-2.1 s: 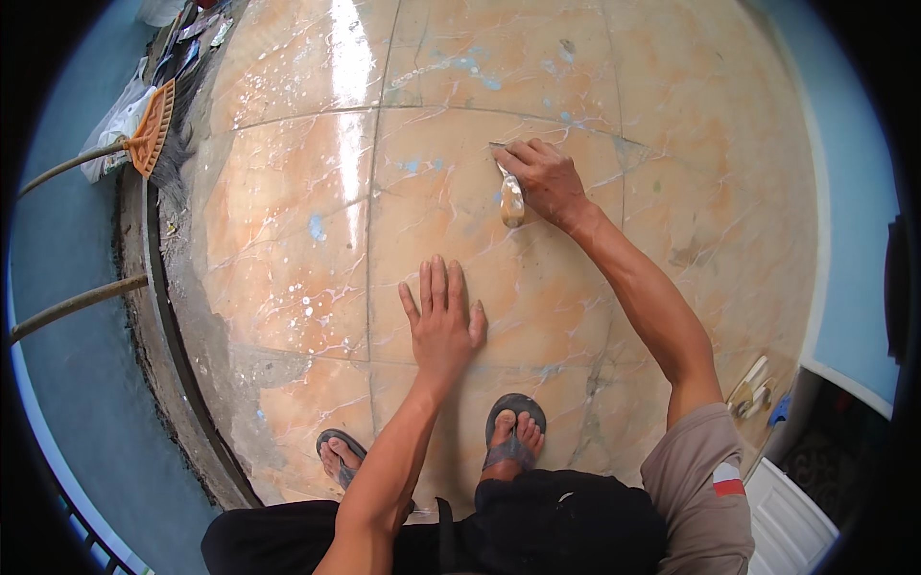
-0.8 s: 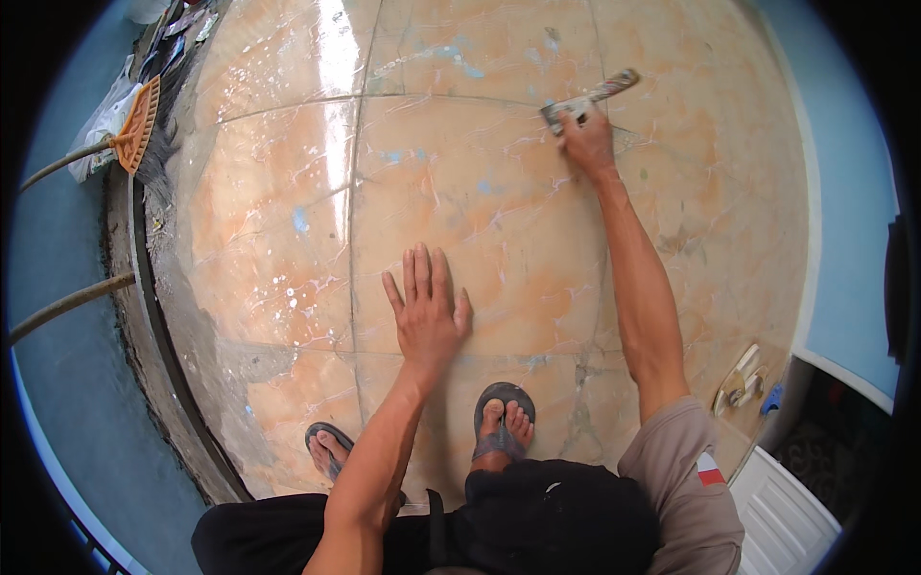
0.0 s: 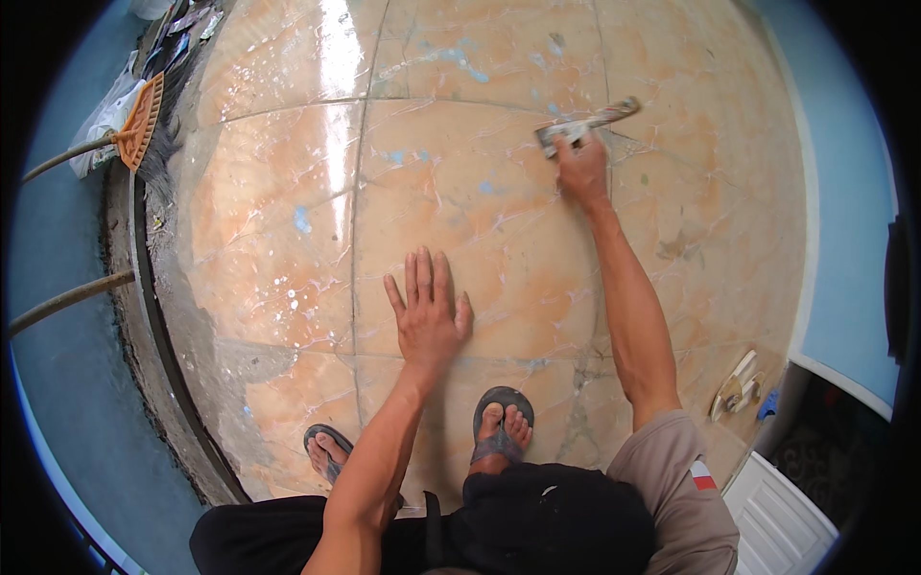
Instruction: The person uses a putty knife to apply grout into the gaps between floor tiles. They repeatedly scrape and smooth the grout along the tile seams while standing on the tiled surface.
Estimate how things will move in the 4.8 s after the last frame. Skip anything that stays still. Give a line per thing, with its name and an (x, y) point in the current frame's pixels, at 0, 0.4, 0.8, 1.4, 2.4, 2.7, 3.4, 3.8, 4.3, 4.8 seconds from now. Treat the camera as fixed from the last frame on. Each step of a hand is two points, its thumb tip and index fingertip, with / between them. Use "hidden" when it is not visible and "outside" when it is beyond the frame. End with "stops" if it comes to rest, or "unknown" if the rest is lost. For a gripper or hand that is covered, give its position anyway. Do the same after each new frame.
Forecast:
putty knife with wooden handle: (587, 124) (601, 122) (602, 138) (573, 121) (593, 131) (571, 137) (568, 280) (576, 236) (559, 253) (552, 245)
right hand: (552, 136)/(558, 140) (558, 133)/(562, 137) (565, 146)/(570, 148) (545, 135)/(551, 137) (546, 141)/(550, 143) (536, 140)/(542, 147) (566, 246)/(554, 223) (571, 223)/(559, 194) (561, 227)/(554, 202) (562, 224)/(556, 203)

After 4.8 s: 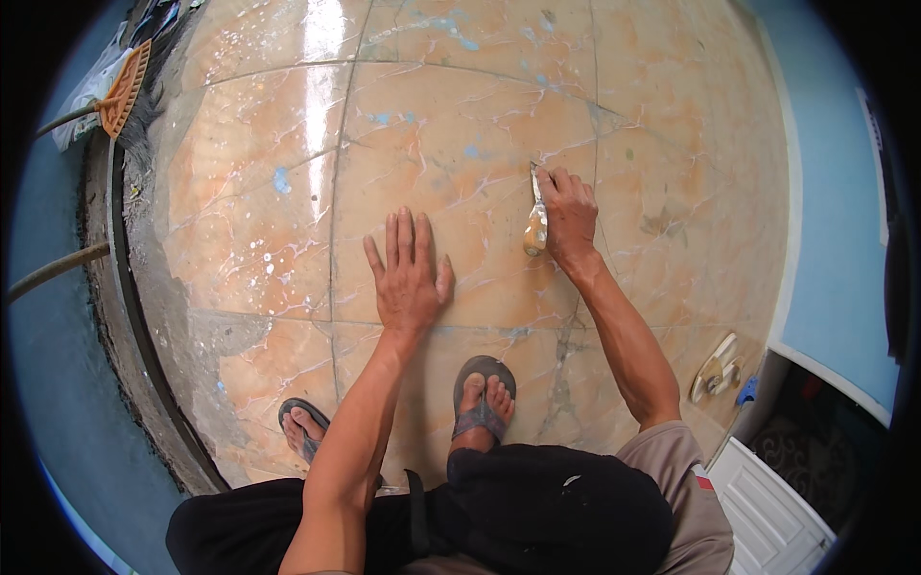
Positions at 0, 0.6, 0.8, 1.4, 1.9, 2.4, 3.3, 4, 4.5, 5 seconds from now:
putty knife with wooden handle: (537, 214) (535, 200) (538, 207) (502, 239) (491, 221) (492, 201) (487, 210) (491, 212) (491, 176) (482, 219)
right hand: (548, 193)/(542, 172) (547, 186)/(542, 166) (545, 184)/(542, 165) (503, 205)/(492, 180) (496, 192)/(486, 168) (497, 182)/(486, 159) (489, 188)/(476, 164) (495, 177)/(486, 159) (501, 159)/(489, 141) (491, 174)/(476, 153)

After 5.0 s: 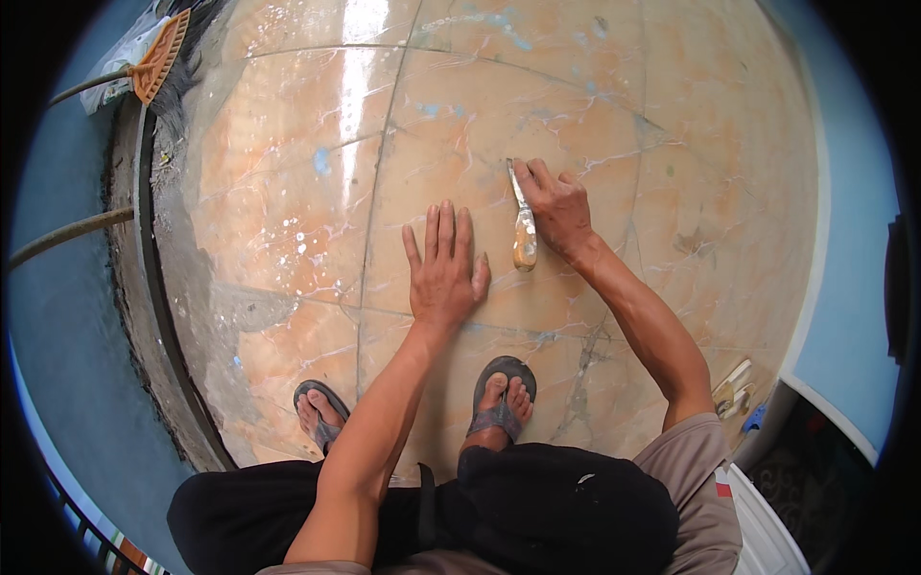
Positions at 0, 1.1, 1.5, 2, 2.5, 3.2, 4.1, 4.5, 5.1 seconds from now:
putty knife with wooden handle: (524, 218) (522, 166) (533, 128) (598, 109) (657, 184) (599, 102) (523, 82) (655, 179) (658, 208)
right hand: (537, 175)/(524, 152) (532, 143)/(520, 122) (539, 124)/(529, 104) (562, 114)/(568, 105) (646, 169)/(650, 170) (578, 93)/(579, 98) (509, 78)/(512, 86) (640, 161)/(639, 163) (643, 190)/(641, 191)

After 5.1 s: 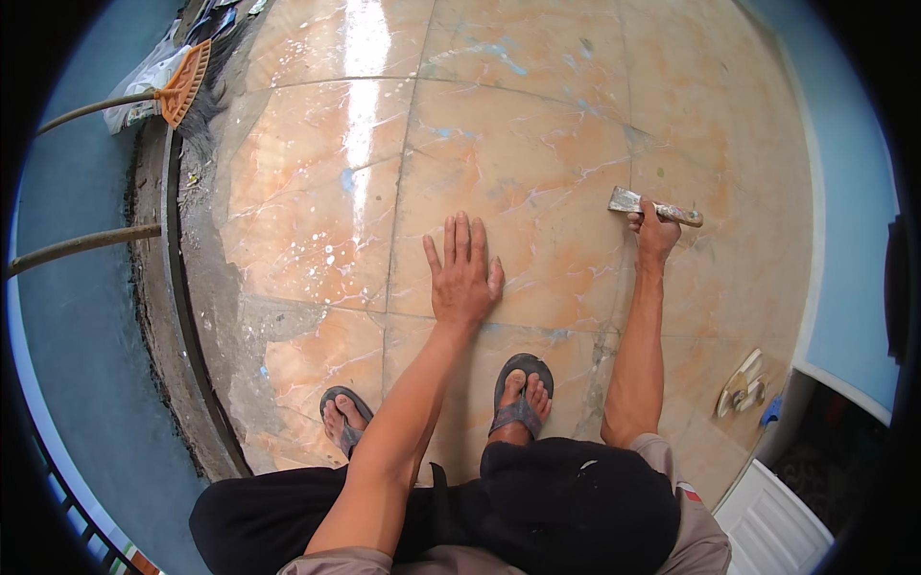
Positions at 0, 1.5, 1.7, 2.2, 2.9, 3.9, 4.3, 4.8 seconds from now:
putty knife with wooden handle: (653, 208) (624, 221) (549, 188) (503, 186) (519, 287) (451, 189) (493, 175) (518, 222)
left hand: (494, 262)/(476, 219) (492, 262)/(471, 218) (493, 259)/(463, 213) (467, 245)/(417, 218) (495, 264)/(499, 270) (332, 255)/(335, 235) (423, 254)/(425, 214) (427, 254)/(419, 216)
right hand: (638, 193)/(636, 195) (600, 203)/(599, 205) (531, 186)/(529, 189) (480, 182)/(482, 184) (518, 295)/(518, 265) (455, 204)/(453, 191) (493, 192)/(491, 170) (519, 238)/(505, 215)

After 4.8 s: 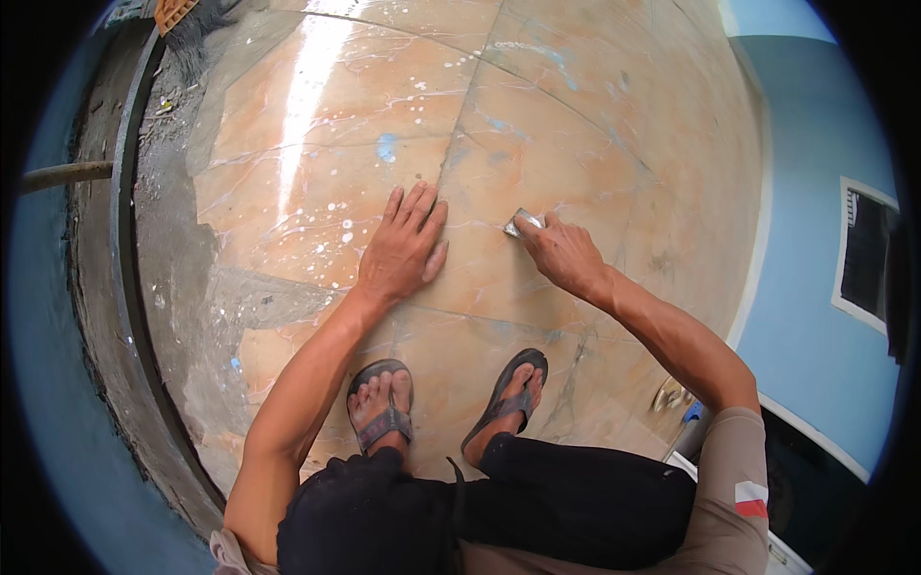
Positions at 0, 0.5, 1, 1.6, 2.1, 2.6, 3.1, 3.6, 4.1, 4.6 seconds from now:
putty knife with wooden handle: (528, 224) (527, 223) (512, 242) (506, 240) (501, 192) (472, 219) (457, 231) (477, 184) (474, 148) (482, 162)
left hand: (440, 244)/(441, 203) (441, 239)/(444, 201) (436, 239)/(439, 202) (436, 240)/(441, 202) (438, 241)/(445, 194) (408, 230)/(419, 178) (402, 226)/(417, 175) (414, 226)/(430, 178) stops
right hand: (528, 240)/(515, 215) (513, 233)/(518, 211) (501, 263)/(506, 246) (502, 251)/(500, 235) (495, 210)/(491, 190) (469, 231)/(469, 217) (465, 246)/(456, 233) (478, 201)/(465, 179) (475, 165)/(465, 150) (488, 174)/(485, 172)

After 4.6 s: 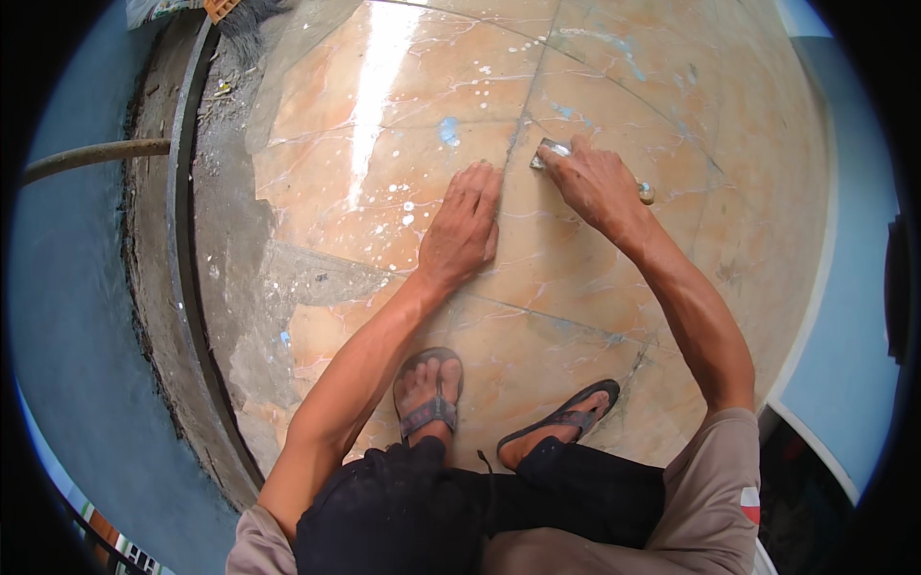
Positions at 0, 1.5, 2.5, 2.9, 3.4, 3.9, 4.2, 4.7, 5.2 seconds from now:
putty knife with wooden handle: (555, 152) (546, 146) (539, 154) (541, 132) (537, 148) (541, 148) (538, 147) (537, 131) (550, 103)
left hand: (485, 219)/(497, 168) (496, 220)/(504, 176) (498, 218)/(506, 181) stops
right hand: (561, 165)/(558, 163) (553, 157)/(547, 151) (544, 160)/(546, 166) (547, 146)/(552, 147) (543, 151)/(549, 153) (545, 148)/(552, 150) (545, 144)/(550, 148) (544, 143)/(549, 142) (553, 110)/(560, 116)

